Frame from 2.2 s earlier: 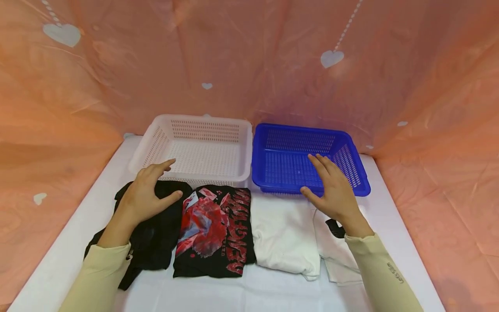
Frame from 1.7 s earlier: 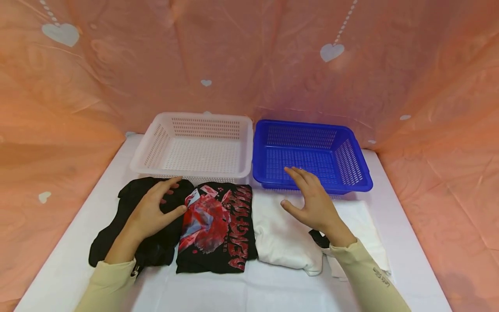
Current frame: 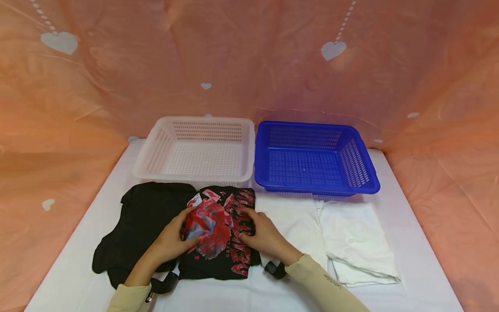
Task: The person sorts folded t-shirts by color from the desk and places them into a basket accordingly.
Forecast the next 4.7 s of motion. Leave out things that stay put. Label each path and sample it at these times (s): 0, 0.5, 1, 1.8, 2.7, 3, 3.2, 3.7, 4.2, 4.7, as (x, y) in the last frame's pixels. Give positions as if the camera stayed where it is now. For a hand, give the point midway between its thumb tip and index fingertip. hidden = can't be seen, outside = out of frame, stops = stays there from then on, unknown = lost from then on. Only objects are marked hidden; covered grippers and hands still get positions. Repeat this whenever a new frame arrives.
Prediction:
black t-shirt with red print: (219, 232) (219, 233) (219, 235) (220, 236) (215, 239) (212, 227) (210, 207) (204, 155) (202, 143) (205, 152)
left hand: (196, 223) (197, 223) (200, 224) (199, 224) (194, 226) (187, 215) (182, 197) (177, 143) (179, 132) (182, 143)
right hand: (237, 222) (232, 223) (231, 226) (235, 228) (227, 231) (227, 220) (226, 200) (219, 145) (216, 134) (214, 147)

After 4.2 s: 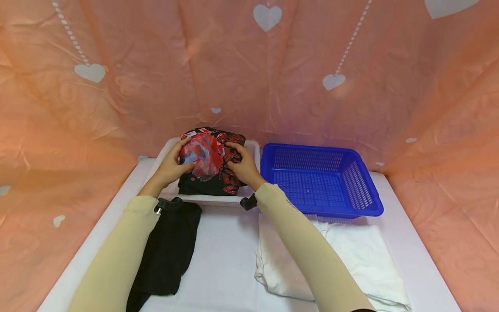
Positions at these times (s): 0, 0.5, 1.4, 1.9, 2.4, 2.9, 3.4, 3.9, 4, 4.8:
black t-shirt with red print: (211, 161) (212, 169) (212, 173) stops
left hand: (190, 150) (191, 161) (193, 171) (188, 167) (178, 182) (155, 201) (136, 218) (133, 227) (133, 227) (147, 231)
right hand: (224, 153) (221, 165) (223, 173) (217, 170) (206, 190) (196, 209) (193, 221) (185, 229) (183, 230) (170, 238)

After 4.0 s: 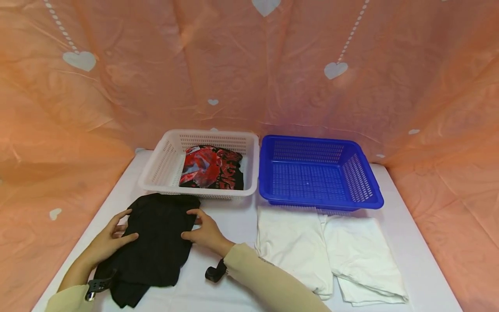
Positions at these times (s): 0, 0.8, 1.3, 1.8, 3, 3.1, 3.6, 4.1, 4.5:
plain black t-shirt: (154, 244) (157, 246) (156, 247) (149, 249) (189, 144) (194, 142) (207, 157) (208, 165) (209, 167)
left hand: (130, 221) (144, 226) (146, 227) (132, 230) (167, 128) (172, 124) (189, 141) (190, 154) (190, 162)
right hand: (181, 224) (168, 232) (167, 231) (160, 233) (202, 132) (206, 128) (217, 146) (218, 159) (219, 167)

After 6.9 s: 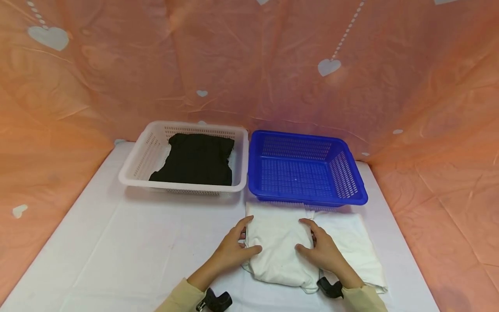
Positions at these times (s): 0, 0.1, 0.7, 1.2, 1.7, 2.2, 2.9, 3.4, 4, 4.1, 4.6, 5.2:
white folded t-shirt: (280, 246) (280, 246) (281, 249) (287, 228) (309, 173) (314, 155) (311, 167) (307, 171) (303, 172) (303, 171) (298, 173) (298, 173)
left hand: (254, 232) (256, 231) (260, 238) (259, 224) (278, 168) (285, 148) (284, 160) (283, 164) (277, 174) (276, 175) (292, 163) (318, 221)
right hand: (295, 233) (293, 234) (291, 238) (306, 223) (326, 173) (326, 150) (319, 160) (317, 165) (314, 174) (314, 176) (328, 170) (358, 219)

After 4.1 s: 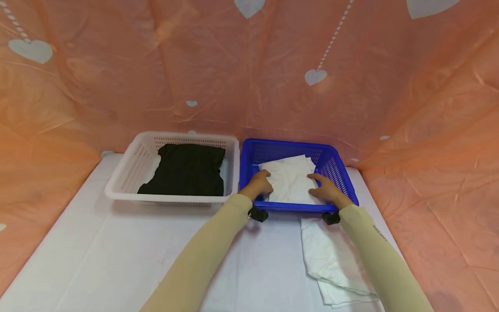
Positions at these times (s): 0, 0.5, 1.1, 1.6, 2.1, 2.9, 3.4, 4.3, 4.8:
white folded t-shirt: (291, 180) (280, 185) stops
white folded t-shirt: (338, 262) (338, 262) (338, 262) (337, 260) (333, 263) (325, 248) (314, 197) (295, 168) (292, 173)
left hand: (267, 183) (282, 171) (309, 229) (309, 239) (307, 246) (299, 237) (286, 191) (276, 165) (278, 171)
right hand: (306, 182) (318, 176) (349, 225) (351, 248) (343, 252) (342, 245) (337, 198) (311, 169) (305, 170)

